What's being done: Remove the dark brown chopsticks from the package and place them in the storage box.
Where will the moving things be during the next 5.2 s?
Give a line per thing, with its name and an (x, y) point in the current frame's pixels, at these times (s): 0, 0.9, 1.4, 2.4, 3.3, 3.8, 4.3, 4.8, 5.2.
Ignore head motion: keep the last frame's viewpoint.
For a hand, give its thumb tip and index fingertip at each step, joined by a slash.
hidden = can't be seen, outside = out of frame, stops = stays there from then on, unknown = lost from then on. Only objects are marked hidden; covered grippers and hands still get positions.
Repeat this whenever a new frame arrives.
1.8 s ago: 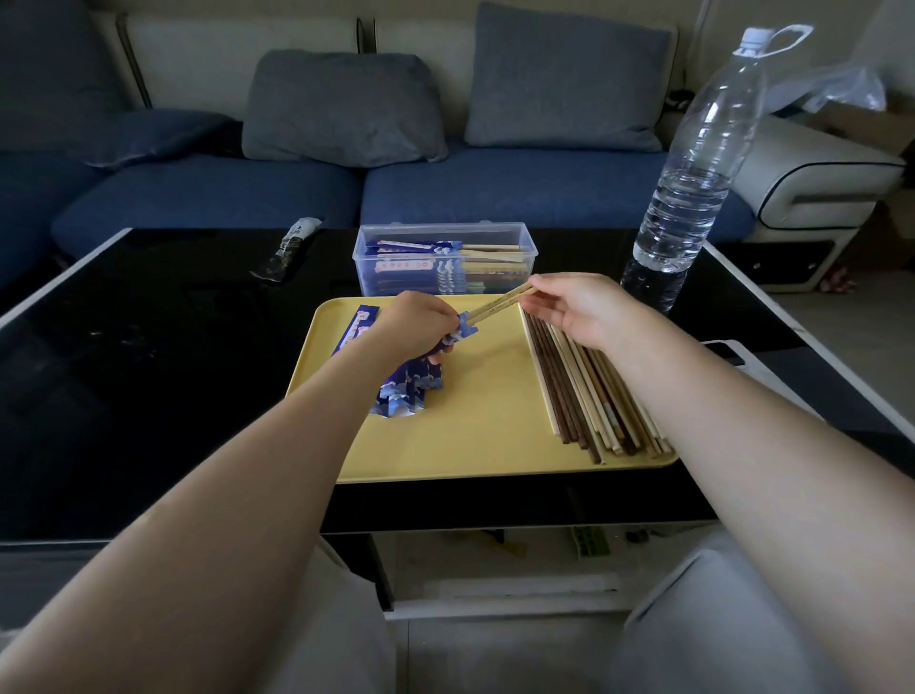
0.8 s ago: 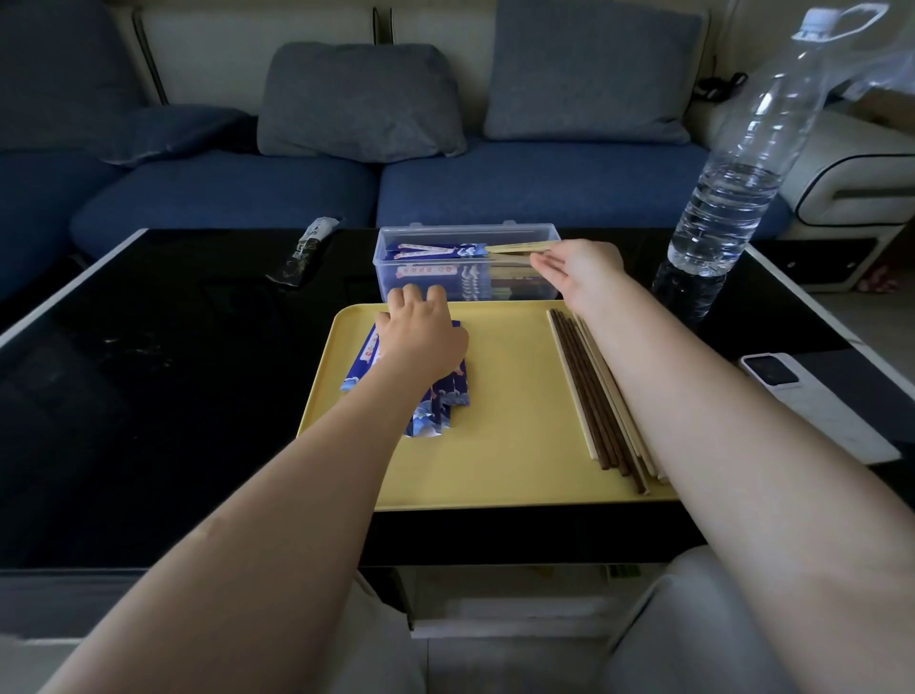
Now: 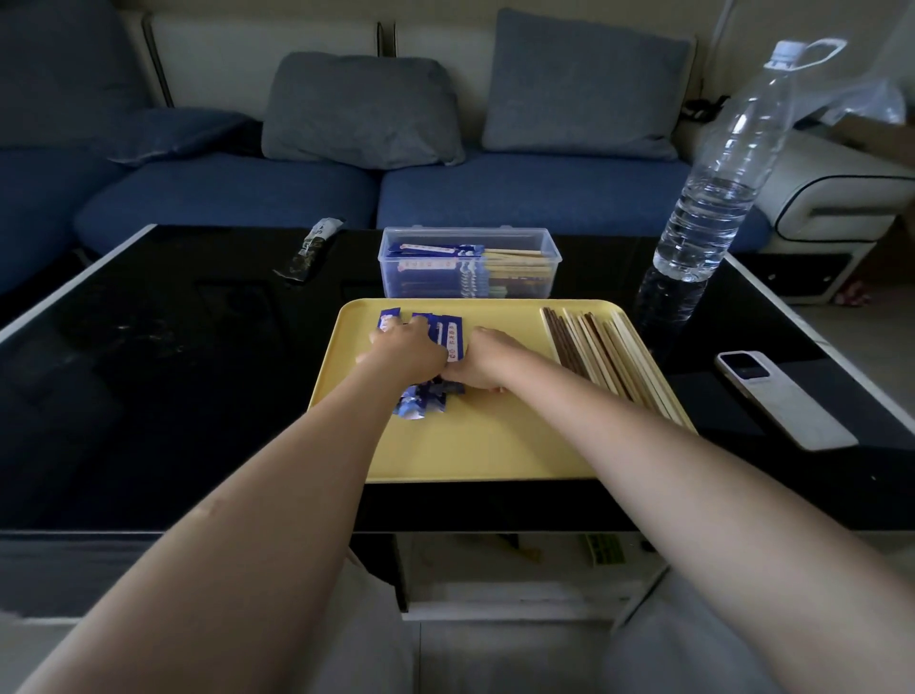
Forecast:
blue paper chopstick sleeve: (453, 343) (493, 288) (519, 332) (493, 366) (495, 388) (524, 371) (539, 395) (513, 393) (508, 396)
light bamboo chopstick: (549, 341) (549, 341) (589, 378) (602, 333) (667, 273) (617, 297) (610, 311) (576, 328) (574, 325)
left hand: (442, 352)/(420, 332) (484, 318)/(475, 258) (529, 337)/(510, 346) (516, 330)/(514, 353) (522, 356)/(534, 373) (547, 331)/(554, 343) (556, 346)/(545, 358) (532, 346)/(516, 354) (527, 344)/(510, 352)
right hand: (443, 365)/(448, 358) (518, 292)/(516, 306) (558, 359)/(578, 369) (561, 327)/(546, 323) (670, 251)/(643, 247) (554, 300)/(540, 307) (555, 318)/(546, 329) (569, 363)/(579, 374) (591, 356)/(593, 346)

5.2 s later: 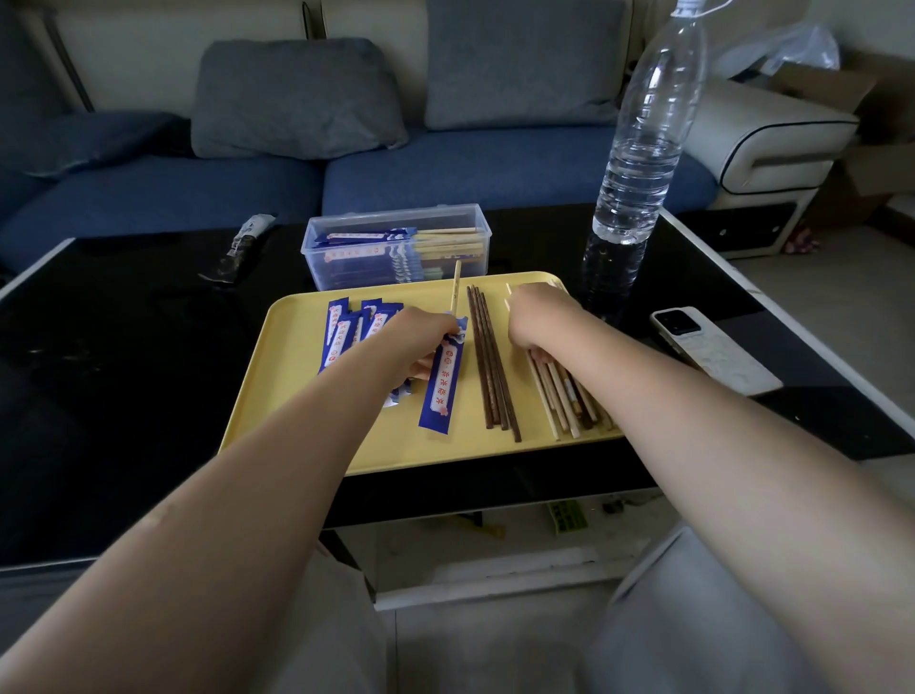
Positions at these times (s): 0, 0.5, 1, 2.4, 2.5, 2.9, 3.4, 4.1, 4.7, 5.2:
blue paper chopstick sleeve: (443, 378) (442, 376) (438, 371) (418, 370) (418, 371) (420, 368) (421, 361) (416, 362) (422, 363) (417, 226)
light bamboo chopstick: (455, 298) (449, 289) (440, 281) (453, 277) (469, 275) (484, 277) (474, 272) (474, 278) (485, 296) (492, 232)
light bamboo chopstick: (540, 384) (505, 348) (479, 318) (524, 234) (525, 240) (535, 249) (480, 272) (479, 279) (489, 299) (492, 235)
left hand: (456, 323)/(441, 333) (454, 325)/(439, 336) (450, 322)/(436, 331) (442, 325)/(446, 335) (447, 326)/(451, 338) (454, 322)/(457, 340) (453, 317)/(459, 331) (449, 318)/(453, 334) (458, 321)/(459, 343) (379, 270)/(365, 239)
right hand: (524, 329)/(527, 318) (490, 325)/(495, 335) (472, 304)/(463, 306) (520, 229)/(506, 242) (522, 235)/(508, 249) (530, 245)/(519, 258) (466, 281)/(466, 300) (466, 296)/(465, 309) (508, 266)/(504, 278) (530, 233)/(524, 239)

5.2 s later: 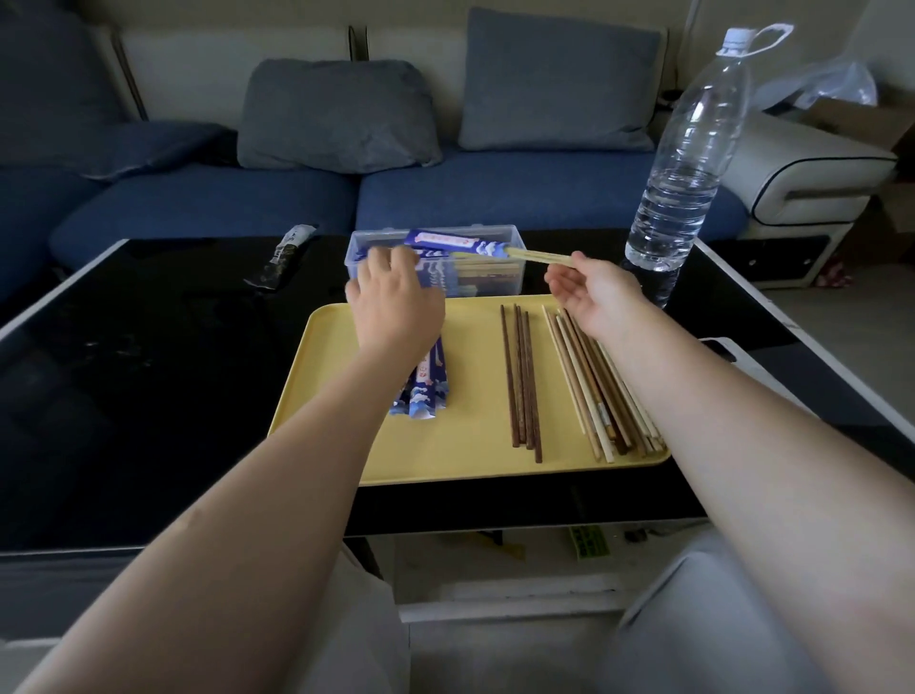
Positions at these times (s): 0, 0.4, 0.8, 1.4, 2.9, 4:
blue paper chopstick sleeve: (457, 245) (405, 252) stops
light bamboo chopstick: (532, 255) (474, 250) (465, 252) (465, 252) hidden hidden
light bamboo chopstick: (532, 258) (474, 254) (465, 254) (465, 254) hidden hidden
blue paper chopstick sleeve: (425, 381) (425, 381) (425, 381) (437, 375) (493, 368) (481, 370)
light bamboo chopstick: hidden hidden hidden hidden (555, 383) (550, 341)
left hand: (421, 286)/(409, 256) (419, 332)/(412, 313) (412, 325)/(404, 313) (401, 336)/(403, 325) (515, 347)/(484, 372) (506, 351)/(488, 363)
right hand: (568, 257)/(561, 263) (511, 250)/(508, 256) (486, 254)/(498, 241) (428, 373)/(452, 375) (542, 363)/(565, 371) (545, 328)/(548, 342)

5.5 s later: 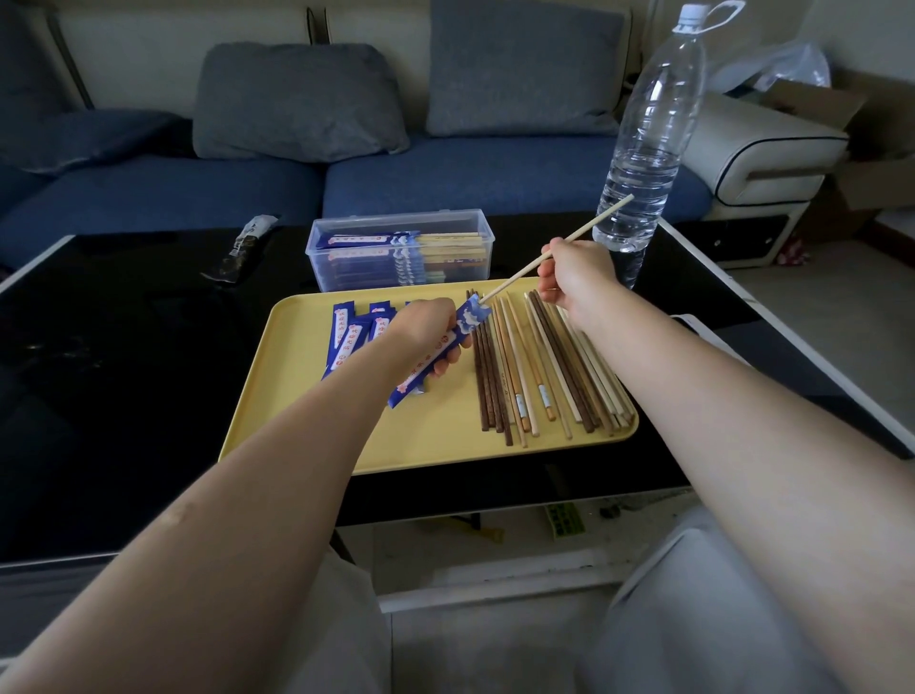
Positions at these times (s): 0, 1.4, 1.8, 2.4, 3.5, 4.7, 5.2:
blue paper chopstick sleeve: (437, 352) (445, 375) (451, 380) (446, 379) (443, 372) (420, 375) (427, 366)
light bamboo chopstick: (556, 248) (469, 294) (465, 310) (463, 306) (453, 294) (485, 295) (473, 276)
light bamboo chopstick: hidden (504, 378) (502, 372) (495, 367) (501, 327) (539, 259) (482, 274)
left hand: (449, 320)/(461, 344) (472, 326)/(456, 337) (470, 333)/(445, 341) (466, 331)/(443, 339) (457, 326)/(444, 336) (453, 339)/(453, 352) (458, 311)/(461, 327)
right hand: (554, 247)/(540, 255) (500, 348)/(508, 353) (488, 351)/(500, 348) (494, 352)/(506, 351) (480, 283)/(471, 284) (547, 247)/(533, 251) (461, 299)/(460, 308)

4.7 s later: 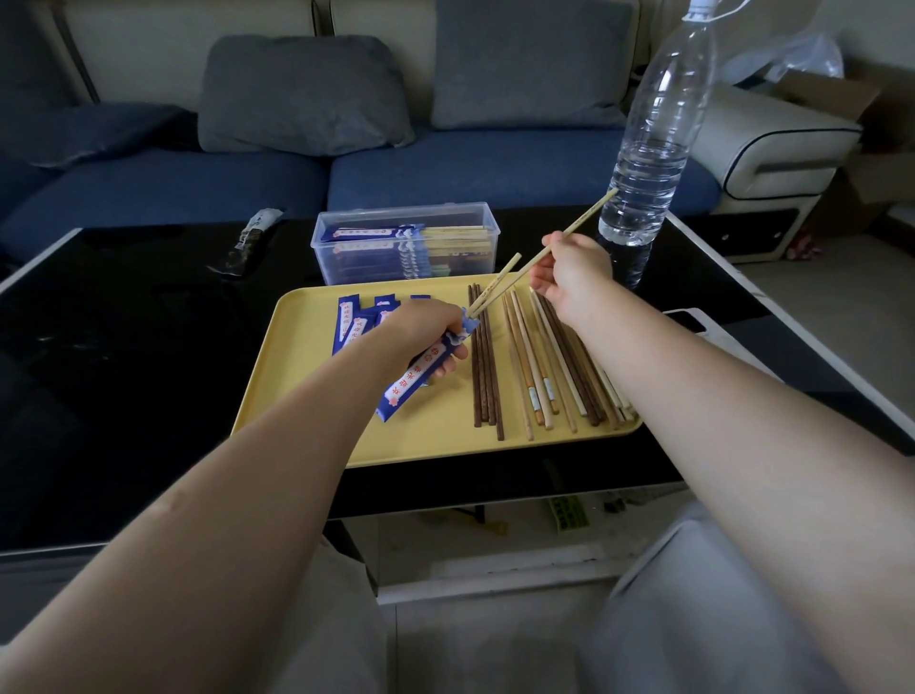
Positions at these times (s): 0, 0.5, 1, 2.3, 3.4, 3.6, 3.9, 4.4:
blue paper chopstick sleeve: (425, 368) (432, 359) (426, 364) (396, 228) (375, 231) stops
light bamboo chopstick: (490, 288) (478, 269) (484, 287) (480, 225) (445, 230) (445, 230) (445, 230) hidden
light bamboo chopstick: (545, 252) (487, 267) (488, 289) (480, 229) (445, 233) (445, 233) (445, 233) hidden
blue paper chopstick sleeve: hidden hidden hidden (426, 329) (426, 329) (430, 329) (436, 301) (486, 295)
left hand: (458, 332)/(458, 345) (463, 305)/(466, 321) (461, 319)/(460, 345) (402, 303)/(385, 276) (405, 327)/(395, 316) (406, 335)/(396, 321) (408, 325)/(402, 288) (471, 308)/(469, 303)
right hand: (553, 240)/(539, 244) (466, 292)/(465, 301) (495, 277)/(489, 287) (526, 226)/(525, 226) (413, 347)/(439, 336) (422, 346)/(449, 337) (442, 314)/(459, 316) (511, 290)/(503, 308)

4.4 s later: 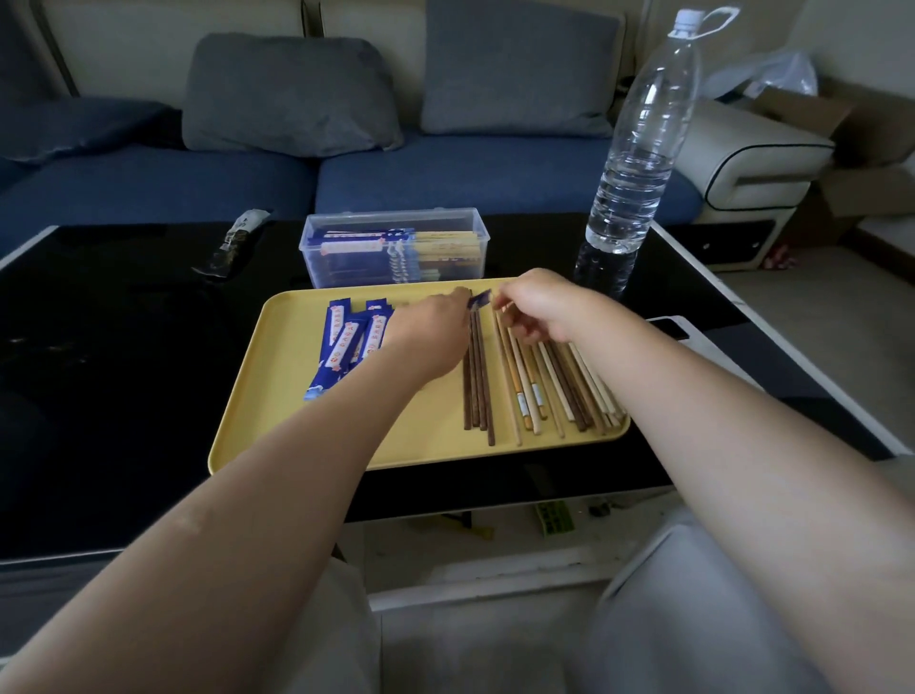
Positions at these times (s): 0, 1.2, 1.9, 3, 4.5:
blue paper chopstick sleeve: (476, 301) (419, 369) (418, 369) (444, 376) (429, 370)
brown wooden chopstick: (508, 379) (509, 327) (547, 237) (465, 294) (487, 289)
brown wooden chopstick: (545, 381) (545, 381) (545, 381) (535, 371) (543, 235)
left hand: (461, 314)/(459, 309) (459, 343)/(448, 348) (459, 352)/(452, 354) (461, 334)/(447, 337) (458, 336)/(458, 342)
right hand: (501, 296)/(493, 314) (498, 295)/(488, 295) (547, 230)/(529, 245) (524, 351)/(537, 354) (537, 236)/(521, 252)

